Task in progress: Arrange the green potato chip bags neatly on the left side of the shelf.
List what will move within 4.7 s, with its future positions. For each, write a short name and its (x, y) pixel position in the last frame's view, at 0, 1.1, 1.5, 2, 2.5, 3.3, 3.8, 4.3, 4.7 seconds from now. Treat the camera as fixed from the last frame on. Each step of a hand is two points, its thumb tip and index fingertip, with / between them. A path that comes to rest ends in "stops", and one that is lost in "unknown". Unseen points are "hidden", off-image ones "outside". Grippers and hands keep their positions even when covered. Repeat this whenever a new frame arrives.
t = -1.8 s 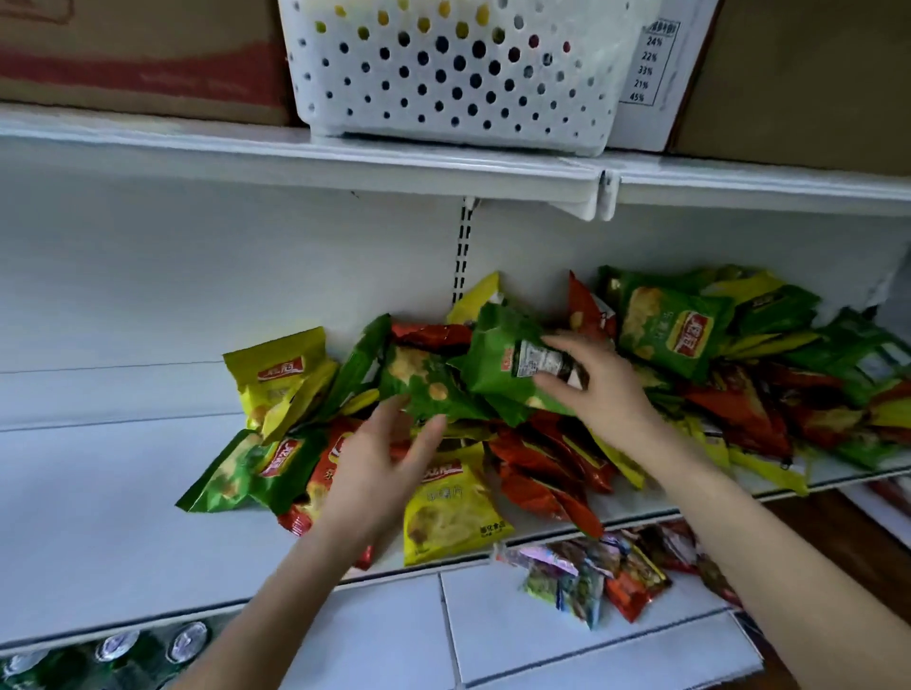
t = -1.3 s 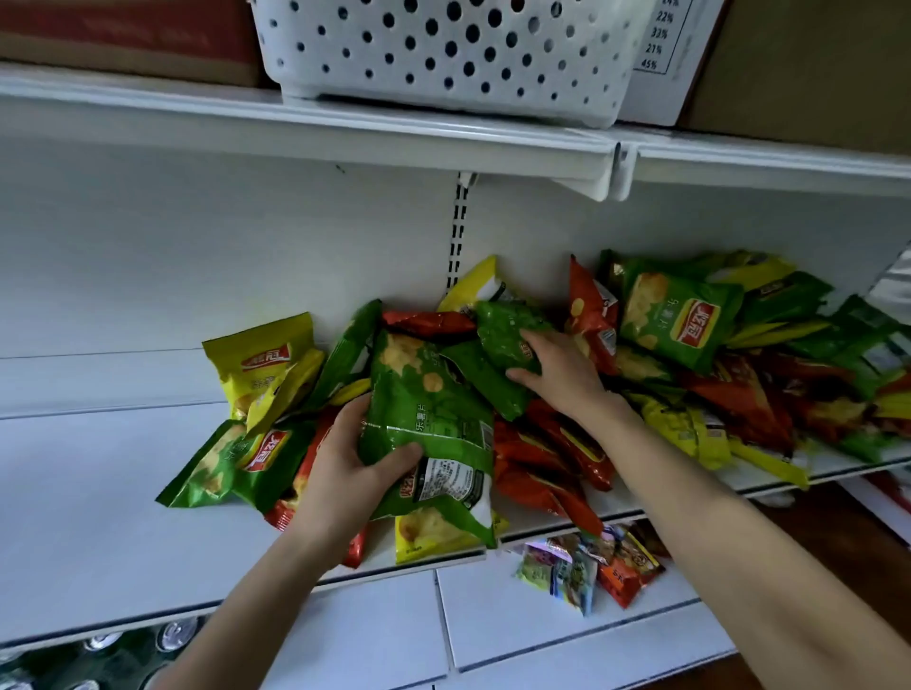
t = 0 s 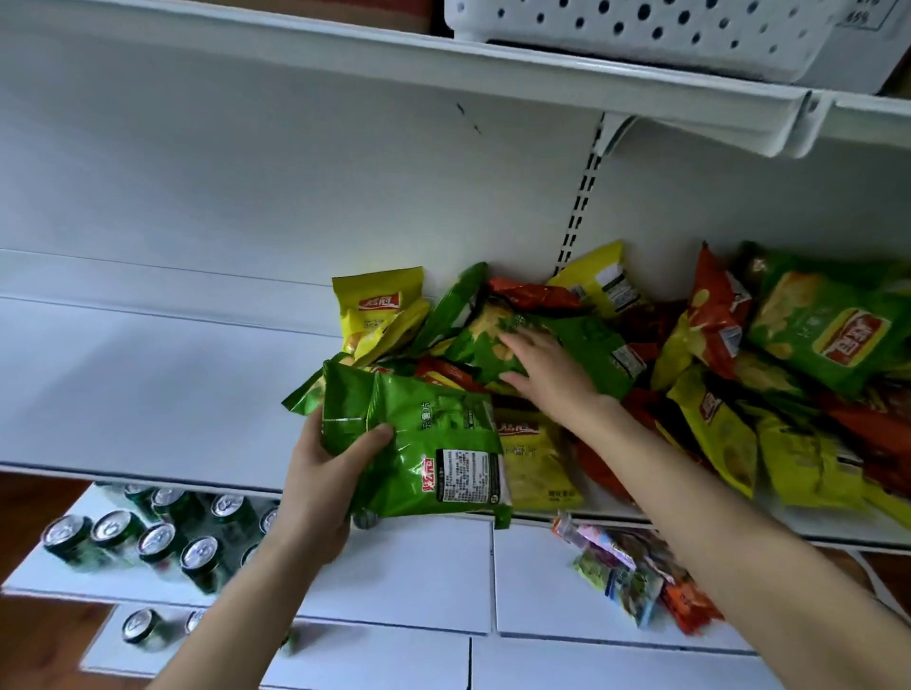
green potato chip bag: (346, 405) outside outside outside outside outside outside outside outside
green potato chip bag: (434, 452) outside outside outside outside outside outside outside outside
green potato chip bag: (487, 349) outside outside outside outside outside outside outside outside
left hand: (389, 427)/(371, 400) outside outside outside outside outside outside outside outside
right hand: (498, 370)/(497, 325) outside outside outside outside outside outside (1, 278)/(29, 257) (7, 276)/(37, 261)

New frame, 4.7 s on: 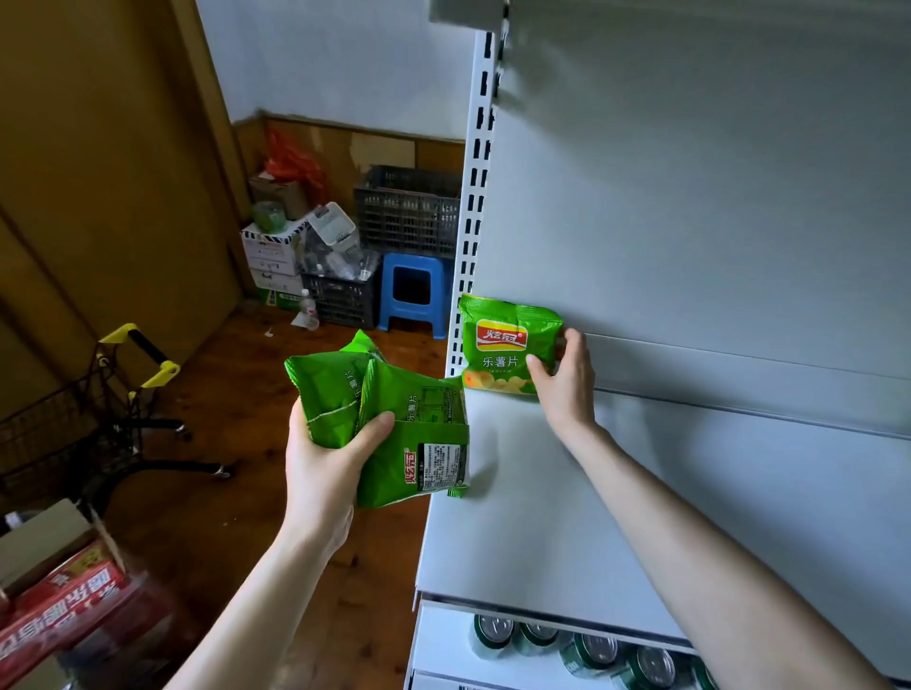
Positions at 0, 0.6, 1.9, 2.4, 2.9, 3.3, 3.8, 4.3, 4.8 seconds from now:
green potato chip bag: (327, 391) (332, 391) (336, 392) (360, 387) (374, 411) (373, 402) (339, 433) (374, 436) (456, 402)
green potato chip bag: (413, 431) (415, 433) (425, 436) (440, 423) (495, 419) (476, 404) (491, 365) (499, 372) (504, 357)
green potato chip bag: (508, 347) (500, 349) (502, 347) (508, 307) stops
left hand: (390, 419)/(349, 382) (393, 418)/(352, 381) (399, 416)/(361, 387) (392, 377)/(392, 362) (388, 387)/(376, 373) (436, 427)/(402, 385) (357, 425)/(336, 401) (374, 423)/(368, 393) (502, 477)/(482, 391)
right hand: (533, 358)/(555, 338) (512, 378)/(541, 356) (530, 379)/(556, 318) (415, 505)/(436, 372) (533, 331)/(541, 370) (512, 359)/(514, 354) (500, 380)/(542, 322) (515, 383)/(574, 335) (484, 354)/(477, 346)

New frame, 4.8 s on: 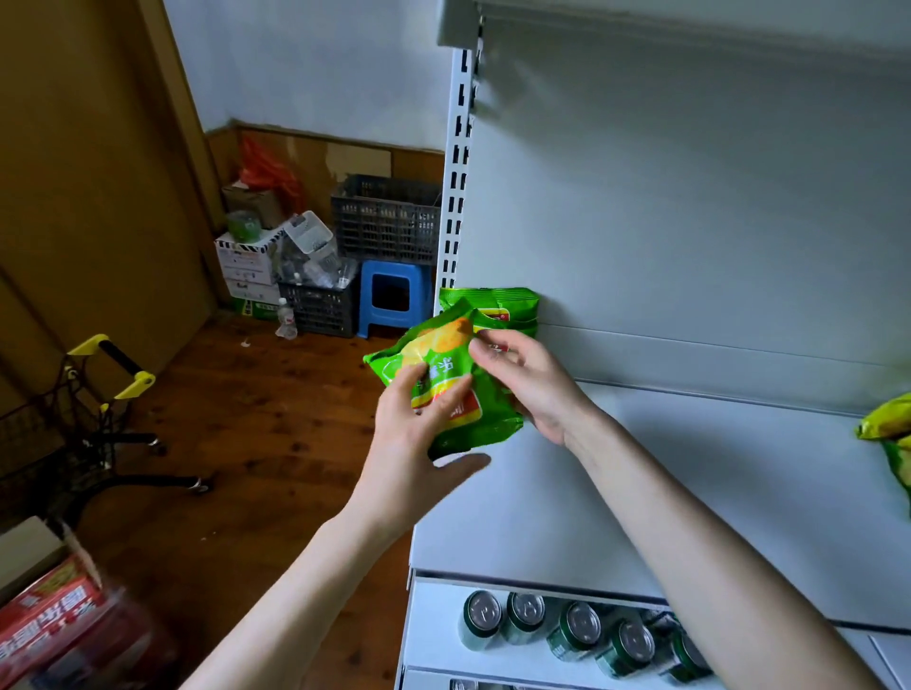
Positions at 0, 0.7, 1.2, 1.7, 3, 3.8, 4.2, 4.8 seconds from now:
green potato chip bag: (446, 381) (458, 398) (471, 389) (483, 376) stops
green potato chip bag: (485, 348) (492, 323) stops
left hand: (489, 454)/(468, 376) (413, 394)/(359, 349) (410, 386)/(412, 389) (459, 401)/(442, 383) (758, 518)/(753, 496) outside outside (893, 457)/(850, 438)
right hand: (468, 342)/(462, 336) (493, 406)/(492, 380) (517, 396)/(521, 390) (509, 382)/(524, 361) outside outside outside outside

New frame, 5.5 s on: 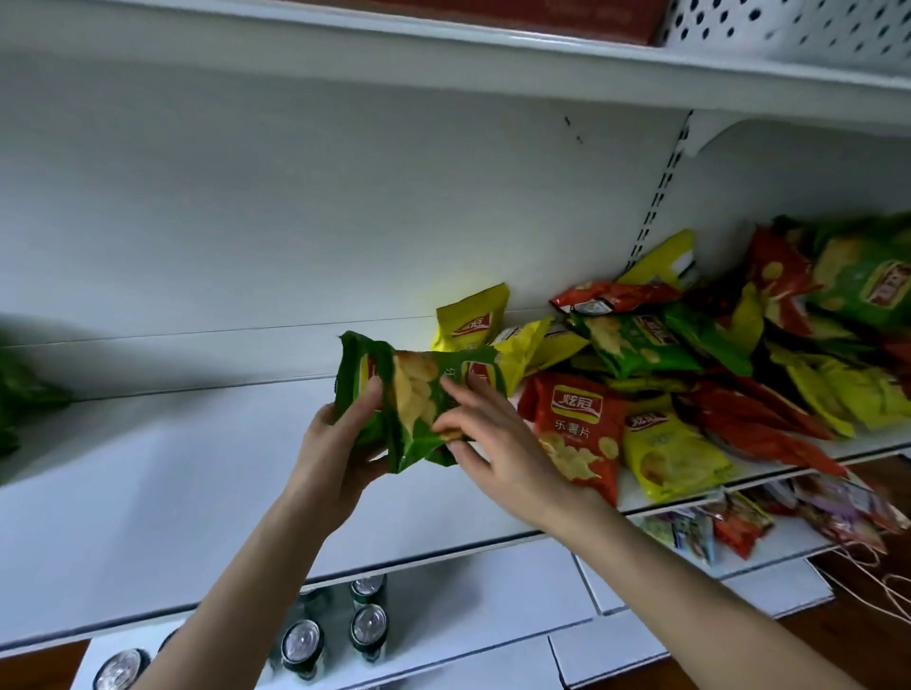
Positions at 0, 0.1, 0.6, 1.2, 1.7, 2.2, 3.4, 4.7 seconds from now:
green potato chip bag: (364, 391) (381, 384) (414, 365) (288, 376) outside outside outside outside
green potato chip bag: (438, 403) (449, 396) (476, 385) (345, 384) (57, 468) outside outside outside
green potato chip bag: (633, 343) (633, 343) (615, 324) (407, 344) (84, 387) outside outside outside
left hand: (398, 387)/(401, 390) (427, 396)/(413, 390) (448, 383)/(430, 372) (348, 379)/(321, 371) (24, 445)/outside outside outside outside
right hand: (444, 437)/(433, 429) (460, 435)/(443, 423) (640, 331)/(643, 320) (396, 413)/(383, 404) (187, 393)/(209, 356) outside/(36, 404) outside outside

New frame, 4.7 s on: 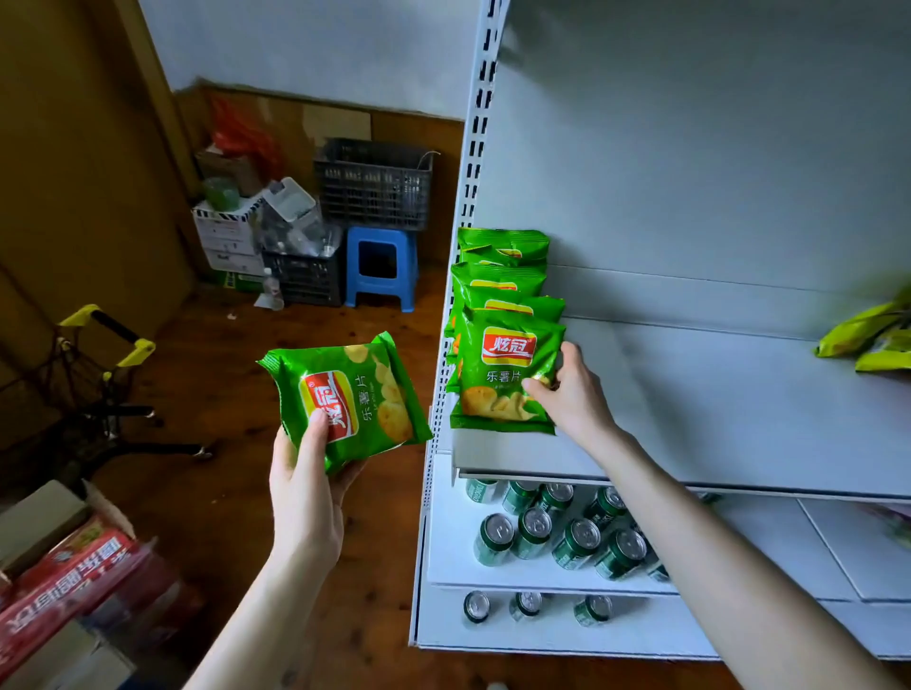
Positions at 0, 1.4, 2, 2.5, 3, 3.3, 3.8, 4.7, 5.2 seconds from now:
green potato chip bag: (349, 401) (491, 444) (505, 411) (510, 389) (517, 381) (515, 380) (519, 375) (514, 388) (532, 383)
green potato chip bag: (505, 373) (506, 332) (506, 332) (506, 332) (506, 332) (507, 314) (507, 314) (511, 316) (528, 313)
left hand: (322, 409)/(322, 396) (451, 422)/(461, 397) (490, 424)/(465, 376) (492, 409)/(459, 349) (504, 406)/(456, 338) (508, 405)/(482, 337) (523, 387)/(477, 317) (497, 303)/(447, 256) (516, 294)/(464, 256)
right hand: (525, 378)/(549, 356) (539, 391)/(543, 344) (518, 433)/(540, 416) (524, 401)/(544, 368) (524, 332)/(582, 307) (507, 306)/(544, 290) (509, 313)/(545, 288) (509, 406)/(563, 343) (524, 399)/(577, 338)

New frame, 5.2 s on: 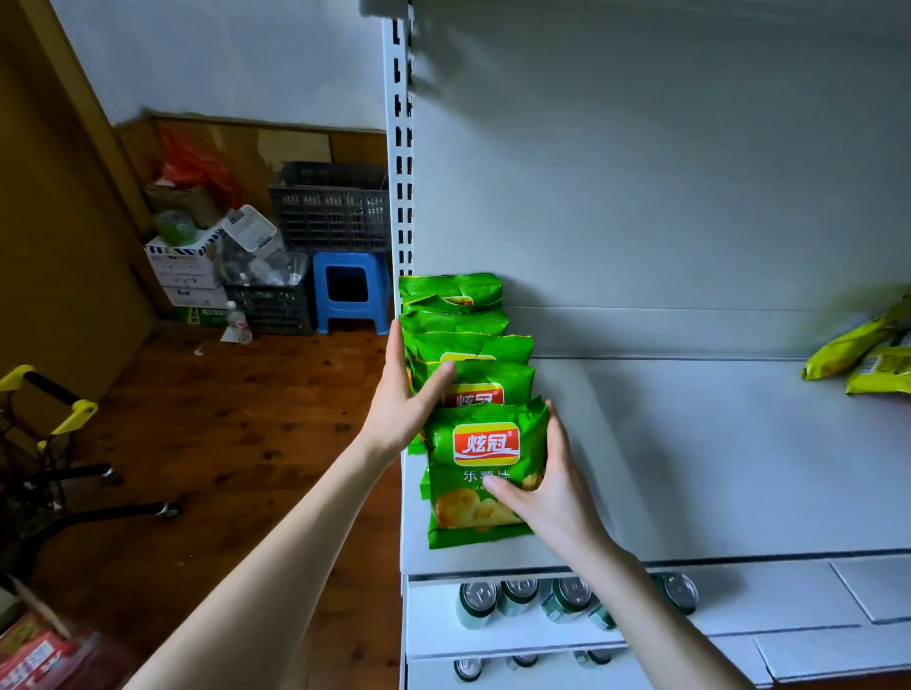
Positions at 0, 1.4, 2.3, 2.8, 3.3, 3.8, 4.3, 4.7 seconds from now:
green potato chip bag: (484, 472) (464, 493) hidden hidden hidden hidden hidden hidden
green potato chip bag: (474, 387) (461, 399) hidden hidden hidden hidden hidden hidden
left hand: (460, 363)/(403, 314) (424, 471)/(402, 422) outside outside outside outside outside outside
right hand: (481, 481)/(539, 400) (544, 465)/(567, 428) outside outside outside outside outside outside

